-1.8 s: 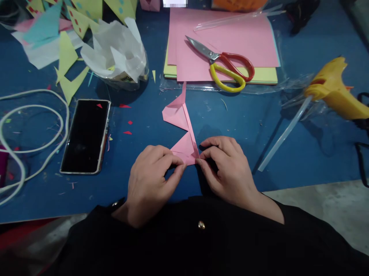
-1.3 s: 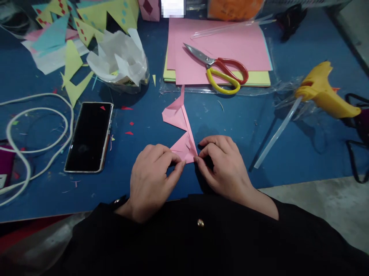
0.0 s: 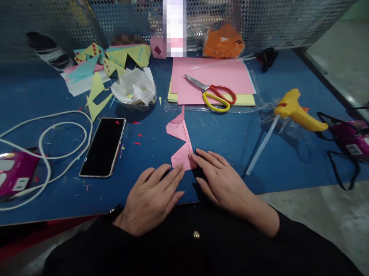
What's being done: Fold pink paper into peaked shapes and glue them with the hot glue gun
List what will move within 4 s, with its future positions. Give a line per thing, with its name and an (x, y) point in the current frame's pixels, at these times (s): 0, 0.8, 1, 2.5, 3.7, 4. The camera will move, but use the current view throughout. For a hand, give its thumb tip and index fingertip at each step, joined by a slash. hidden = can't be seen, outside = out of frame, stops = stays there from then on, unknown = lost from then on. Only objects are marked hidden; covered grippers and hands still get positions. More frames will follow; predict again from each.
folded pink paper shape: (183, 142) (183, 142) (183, 142) (184, 145) (185, 149) (186, 161)
left hand: (181, 187)/(186, 171) (197, 193)/(200, 170) (193, 196)/(198, 173) (186, 154)/(184, 139) (179, 115)/(177, 115) (187, 121)/(185, 122)
right hand: (198, 178)/(189, 157) (201, 176)/(191, 157) (201, 175)/(190, 157) (207, 173)/(202, 151) (207, 124)/(200, 112) (187, 133)/(187, 127)

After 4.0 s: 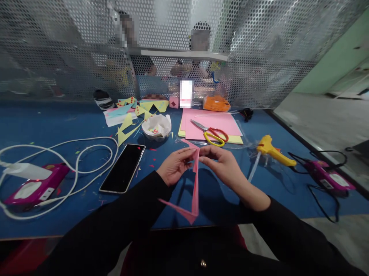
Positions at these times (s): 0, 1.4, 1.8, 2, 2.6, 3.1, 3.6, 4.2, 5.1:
folded pink paper shape: (195, 180) (200, 146) (198, 164) (191, 163) (185, 161) (186, 165) (192, 174) (189, 167) (176, 156)
paper-lined bowl of colorful decorations: (157, 127) (157, 127) (157, 127) (157, 127) (157, 127) (156, 130) (167, 143) stops
yellow hot glue gun: (272, 151) (272, 151) (272, 151) (272, 151) (272, 151) (272, 151) (272, 151) (270, 146) (268, 131)
left hand: (197, 150)/(195, 150) (216, 183)/(206, 201) (202, 150)/(200, 144) (199, 157)/(196, 165) (192, 152)/(189, 162) (195, 157)/(192, 165) (203, 167)/(198, 174) (196, 157)/(196, 159) (182, 142)/(181, 150)
right hand: (197, 157)/(197, 154) (227, 142)/(226, 144) (218, 145)/(219, 147) (201, 145)/(203, 149) (164, 140)/(153, 125) (161, 139)/(163, 140) (177, 151)/(177, 154) (268, 152)/(270, 151) (247, 135)/(246, 137)

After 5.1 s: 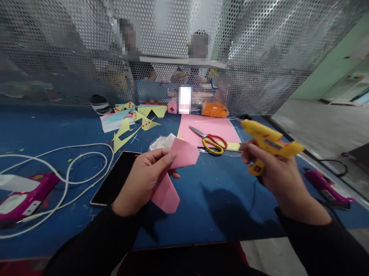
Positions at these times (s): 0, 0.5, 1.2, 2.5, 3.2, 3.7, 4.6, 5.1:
folded pink paper shape: (174, 168) (183, 181) (185, 183) (179, 174) stops
yellow hot glue gun: (270, 143) (209, 150) (206, 158) (204, 173) (205, 173) (204, 173) (204, 174) (208, 173)
left hand: (180, 154)/(180, 161) (186, 172)/(187, 179) (190, 171)/(191, 175) (182, 160)/(186, 163) (182, 160)/(184, 168) (183, 160)/(186, 165) (183, 160)/(185, 162) (184, 160)/(186, 161)
right hand: (248, 146)/(247, 148) (195, 163)/(199, 160) (194, 165)/(197, 166) (194, 180)/(207, 185) (193, 181)/(208, 186) (193, 181)/(209, 185) (194, 181)/(210, 186) (197, 182)/(210, 184)

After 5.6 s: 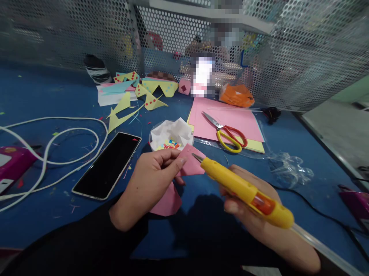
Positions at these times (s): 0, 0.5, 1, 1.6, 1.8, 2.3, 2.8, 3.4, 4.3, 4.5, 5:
folded pink paper shape: (182, 173) (181, 175) (164, 176) (148, 164) (160, 174) (157, 171) (154, 178) (157, 187) stops
paper-lined bowl of colorful decorations: (171, 139) (171, 139) (171, 139) (171, 139) (171, 139) (169, 144) (175, 158) stops
yellow hot glue gun: (246, 192) (318, 156) (308, 157) (305, 164) stops
left hand: (192, 157)/(191, 162) (193, 158)/(189, 157) (179, 157)/(172, 153) (158, 148)/(157, 152) (171, 161)/(169, 173) (161, 161)/(167, 167) (163, 168)/(162, 172) (158, 178)/(161, 187) (156, 180)/(159, 192) (158, 179)/(159, 191) (159, 178)/(159, 191)
right hand: (223, 204)/(227, 202) (290, 155)/(282, 159) (293, 159)/(308, 169) unknown

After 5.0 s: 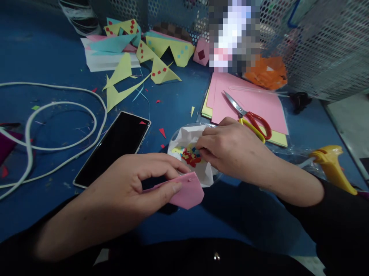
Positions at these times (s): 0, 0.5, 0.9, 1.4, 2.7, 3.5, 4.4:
folded pink paper shape: (182, 192) (182, 191) (184, 193) (226, 203) (231, 213) (232, 215) (233, 216)
tiny yellow decoration: hidden hidden (232, 144) (261, 194) (251, 188) stops
left hand: (185, 180)/(184, 196) (186, 181)/(185, 195) (194, 180)/(193, 179) (254, 184)/(233, 190) (251, 192)/(251, 189) (254, 191)/(251, 192) (253, 191)/(252, 193)
right hand: (206, 148)/(205, 153) (206, 142)/(202, 150) (241, 147)/(238, 158) (267, 194)/(262, 200) (258, 191)/(253, 194) (257, 186)/(257, 187) (266, 190)/(258, 195)

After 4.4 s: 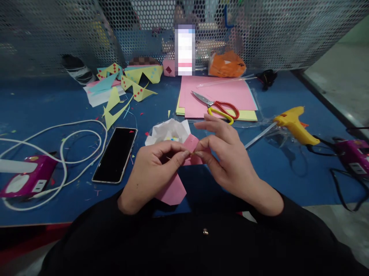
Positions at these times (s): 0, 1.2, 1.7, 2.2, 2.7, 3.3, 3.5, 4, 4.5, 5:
folded pink paper shape: (180, 170) (183, 170) (182, 170) (182, 170) (181, 170) (179, 176) (180, 177) (182, 178) (184, 179) (181, 178)
tiny yellow decoration: (191, 153) (191, 153) (191, 153) (191, 152) (197, 152) (194, 161) (194, 159) stops
left hand: (190, 152)/(193, 155) (190, 151)/(194, 156) (190, 153)/(192, 156) (190, 153)/(193, 155) (187, 161)/(189, 163) (193, 158)/(196, 156) (195, 158)/(197, 159) (195, 160)/(197, 162) (196, 159)/(197, 160) (186, 151)/(196, 155)
right hand: (200, 150)/(197, 155) (196, 153)/(195, 154) (196, 152)/(196, 155) (195, 152)/(195, 156) (201, 151)/(202, 154) (199, 160)/(199, 165) (199, 159)/(197, 161) (199, 157)/(197, 159) (201, 158)/(201, 156) (206, 159)/(204, 154)

